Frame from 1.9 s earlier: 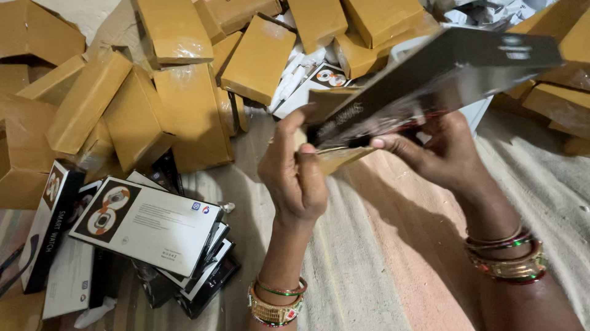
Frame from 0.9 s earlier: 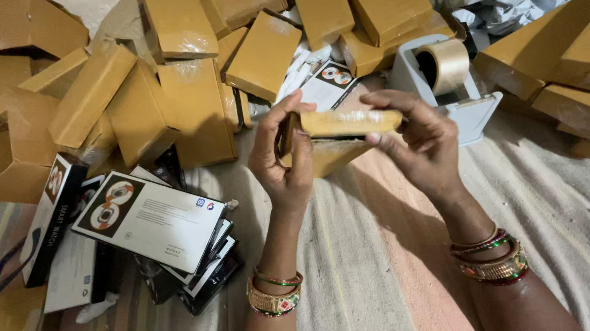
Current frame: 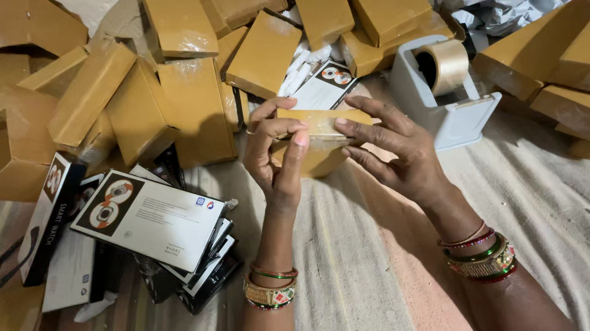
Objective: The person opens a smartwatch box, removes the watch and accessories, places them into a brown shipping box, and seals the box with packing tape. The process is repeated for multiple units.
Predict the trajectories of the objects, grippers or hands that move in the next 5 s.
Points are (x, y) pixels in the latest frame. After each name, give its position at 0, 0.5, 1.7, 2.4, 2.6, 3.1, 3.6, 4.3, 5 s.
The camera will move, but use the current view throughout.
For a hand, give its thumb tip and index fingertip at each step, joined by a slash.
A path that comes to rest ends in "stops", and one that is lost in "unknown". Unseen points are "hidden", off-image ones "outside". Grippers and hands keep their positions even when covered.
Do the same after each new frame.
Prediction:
brown shipping box: (323, 140) (325, 135) (331, 149) (331, 150) (330, 149) (327, 147) (335, 146) (376, 143) (369, 153)
strip of clear tape: hidden hidden (476, 92) (473, 102) (470, 109) (476, 114) (493, 107) (403, 138) (381, 137)
left hand: (303, 135)/(303, 132) (333, 144)/(313, 124) (337, 131)/(307, 119) (337, 126)/(309, 114) (335, 126)/(307, 114) (331, 127)/(304, 114) (336, 126)/(315, 109) (403, 149)/(392, 128) (354, 128)/(336, 125)
right hand: (346, 151)/(339, 121) (358, 147)/(356, 124) (507, 93)/(506, 91) (483, 110)/(482, 122) (493, 110)/(492, 117) (486, 122)/(479, 132) (488, 112)/(485, 116) (400, 146)/(414, 149) (395, 153)/(412, 144)

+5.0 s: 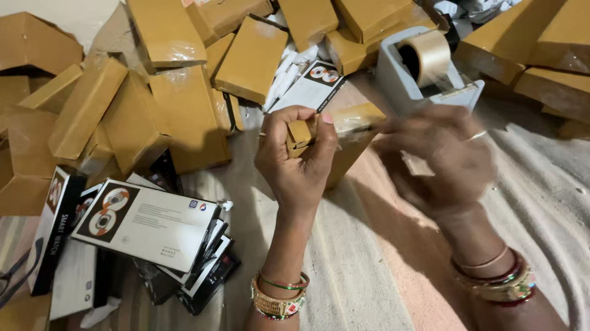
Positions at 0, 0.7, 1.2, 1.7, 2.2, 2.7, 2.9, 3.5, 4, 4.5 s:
brown shipping box: (343, 143) (348, 134) (326, 134) (327, 147) (320, 149) (320, 128) (310, 145) (317, 151) (322, 150) (522, 46)
strip of clear tape: (352, 127) (367, 118) (370, 114) hidden hidden hidden hidden hidden hidden hidden
left hand: (326, 120)/(310, 118) (350, 149)/(331, 126) (282, 128)/(287, 132) (280, 134)/(289, 152) (281, 136)/(287, 148) (247, 124)/(262, 111) (267, 142)/(262, 131) (283, 143)/(276, 144) (285, 133)/(265, 121) (240, 125)/(252, 117)
right hand: (366, 141)/(379, 130) (392, 115)/(387, 98) (386, 121)/(385, 116) (293, 181)/(301, 137) (337, 133)/(368, 107) (404, 89)/(378, 101) (345, 127)/(348, 116) (301, 174)/(305, 143) (367, 119)/(380, 105) (482, 59)/(471, 73)

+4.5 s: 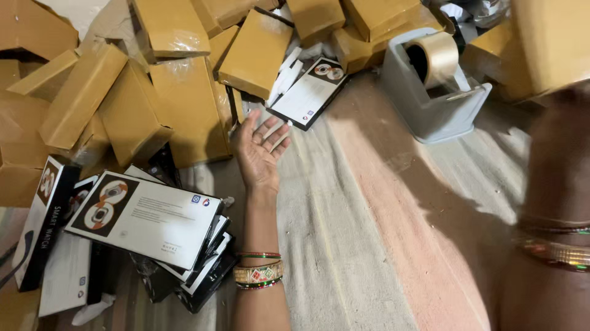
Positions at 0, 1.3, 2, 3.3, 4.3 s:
brown shipping box: (553, 46) (521, 20) stops
black ULTRA smartwatch box lid: (309, 93) (309, 93) (327, 101) (351, 137) (384, 133)
left hand: (248, 118)/(259, 110) (268, 128)/(265, 125) (287, 131)/(286, 124) (326, 134)/(333, 125) (279, 125)/(275, 107)
right hand: (510, 57)/(495, 72) (327, 108)/(317, 115) (341, 141)/(358, 128) (342, 156)/(345, 117) (361, 146)/(377, 123)

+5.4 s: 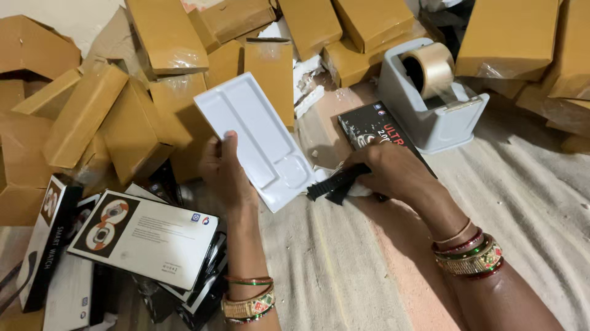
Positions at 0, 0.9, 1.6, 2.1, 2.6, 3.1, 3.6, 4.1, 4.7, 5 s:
white smartwatch box tray: (255, 143) (319, 158) (327, 161) (263, 148) (283, 152) (337, 164) (254, 149) (254, 148) (273, 150) (275, 151)
black ribbed watch strap: (334, 182) (345, 125) (330, 142) (259, 131) (280, 136) (337, 140) (248, 130) (247, 131) (269, 132) (273, 132)
black watch strap with buckle: (341, 191) (341, 191) (341, 191) (341, 191) (341, 159) (342, 160) (260, 140) (260, 140) (280, 143) (283, 145)
smartwatch body: hidden hidden hidden (304, 185) (304, 185) (304, 185) (304, 185) (303, 192) (362, 127) (364, 127)
white paper slip: (355, 187) (355, 187) (355, 187) (355, 187) (355, 187) (340, 180) (326, 174) (337, 182) (350, 192) (350, 192)
left hand: (230, 133)/(236, 136) (286, 139)/(295, 137) (294, 139)/(299, 137) (223, 148)/(236, 140) (245, 140)/(257, 135) (305, 138)/(312, 137) (214, 149)/(229, 137) (213, 148)/(228, 135) (233, 143)/(245, 134) (237, 142)/(249, 134)
right hand: (361, 182)/(347, 167) (357, 142)/(358, 128) (342, 155)/(343, 141) (357, 162)/(350, 151) (347, 154)/(344, 147) (345, 145)/(352, 135) (324, 183)/(315, 169) (305, 205)/(295, 183) (414, 92)/(355, 111) (418, 93)/(357, 109)

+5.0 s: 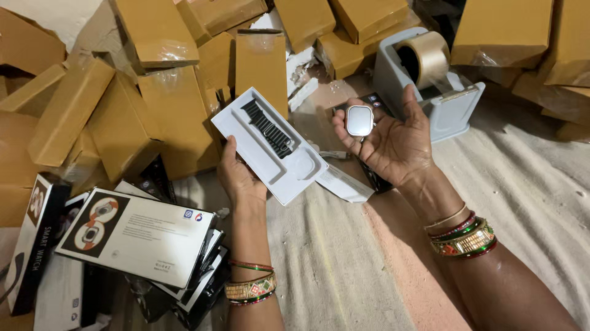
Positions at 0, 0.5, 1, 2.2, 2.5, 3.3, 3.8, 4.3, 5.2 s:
white smartwatch box tray: (269, 146) (274, 145) (276, 146) (293, 154) (284, 151) (283, 148) (315, 152) (285, 148) (302, 151)
black ribbed watch strap: (266, 127) (271, 127) (273, 127) (293, 134) (287, 131) (282, 130) (285, 130) (288, 130) (301, 132)
black watch strap with buckle: (277, 140) (281, 140) (283, 140) (301, 150) (294, 146) (292, 144) (295, 143) (297, 143) (310, 146)
smartwatch body: (360, 120) (393, 131) (399, 129) (318, 181) (315, 178) (318, 170) (347, 181) (322, 169) (335, 174)
white charging cable: (332, 154) (332, 154) (332, 154) hidden hidden (333, 111) (314, 126) (280, 160) (297, 161)
white paper slip: (346, 184) (346, 184) (346, 184) (346, 184) (346, 184) (346, 184) (346, 184) (346, 184) (351, 120)
left hand: (229, 138)/(242, 128) (234, 136)/(246, 128) (237, 135)/(249, 127) (258, 134)/(267, 132) (250, 137)/(263, 133) (247, 135)/(257, 128) (282, 132)/(291, 130) (248, 136)/(262, 127) (266, 137)/(275, 131)
right hand: (415, 84)/(353, 102) (434, 83)/(372, 99) (457, 82)/(377, 75) (314, 181)/(304, 168) (319, 163)/(314, 151) (347, 121)/(343, 113) (322, 144)/(328, 133) (340, 141)/(342, 137) (365, 118)/(367, 112)

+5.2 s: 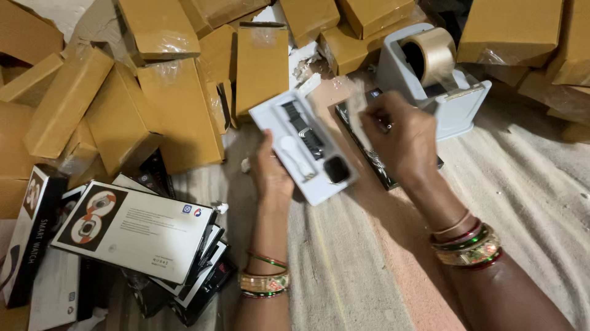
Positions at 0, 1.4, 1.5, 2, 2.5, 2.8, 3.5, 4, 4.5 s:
black ULTRA smartwatch box lid: (383, 138) (312, 142) (311, 141) (304, 142) (298, 142) (311, 129) (392, 45) (417, 34) (419, 34)
white smartwatch box tray: (303, 147) (289, 161) (291, 159) hidden hidden hidden hidden hidden hidden
brown shipping box: (263, 64) (263, 64) (263, 64) (263, 64) (263, 64) (263, 64) (281, 81) (301, 144) (331, 118)
left hand: (267, 132)/(276, 126) (271, 133)/(280, 128) (271, 133)/(283, 127) (276, 132)/(287, 129) (285, 138)/(283, 129) (273, 126)/(280, 124) (248, 113)/(256, 122) (341, 147)/(307, 96) (366, 119)/(305, 60)
right hand: (369, 114)/(371, 108) (316, 178)/(329, 131) (311, 179)/(328, 127) (311, 203)/(316, 134) (303, 183)/(321, 127) (344, 129)/(341, 129) (428, 68)/(417, 67) (439, 62)/(435, 46) (474, 54)/(468, 38)

